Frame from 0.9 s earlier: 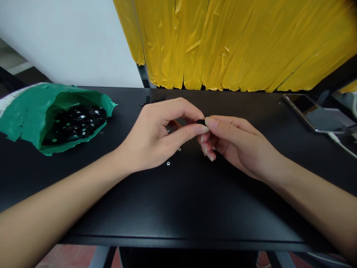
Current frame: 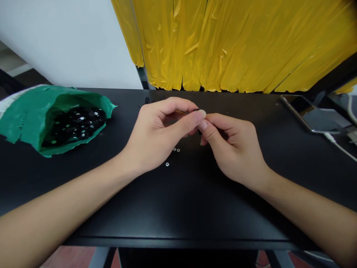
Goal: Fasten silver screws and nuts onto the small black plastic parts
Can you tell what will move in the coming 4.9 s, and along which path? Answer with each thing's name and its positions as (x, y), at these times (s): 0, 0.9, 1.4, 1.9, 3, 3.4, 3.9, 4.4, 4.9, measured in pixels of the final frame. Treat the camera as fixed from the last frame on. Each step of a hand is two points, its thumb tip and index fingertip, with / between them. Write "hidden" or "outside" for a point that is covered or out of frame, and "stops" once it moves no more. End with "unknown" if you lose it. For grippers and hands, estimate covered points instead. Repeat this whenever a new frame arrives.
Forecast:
small black plastic part: (200, 119) (194, 123) (196, 129) (199, 125) (201, 128) (203, 127) (192, 115) (174, 102) (163, 101)
small silver nut: (175, 150) (175, 150) (175, 150) (175, 150) (175, 150) (175, 150) (175, 150) (175, 150) (176, 138)
left hand: (206, 115)/(203, 120) (196, 131)/(200, 116) (199, 137)/(200, 128) (200, 133)/(193, 139) (204, 136)/(194, 153) (203, 133)/(193, 155) (192, 118)/(178, 141) (174, 99)/(164, 125) (164, 94)/(156, 117)
right hand: (193, 125)/(195, 143) (195, 129)/(196, 140) (195, 137)/(198, 147) (199, 128)/(200, 139) (200, 128)/(200, 143) (204, 124)/(201, 143) (200, 123)/(203, 136) (189, 143)/(187, 143) (174, 144)/(175, 147)

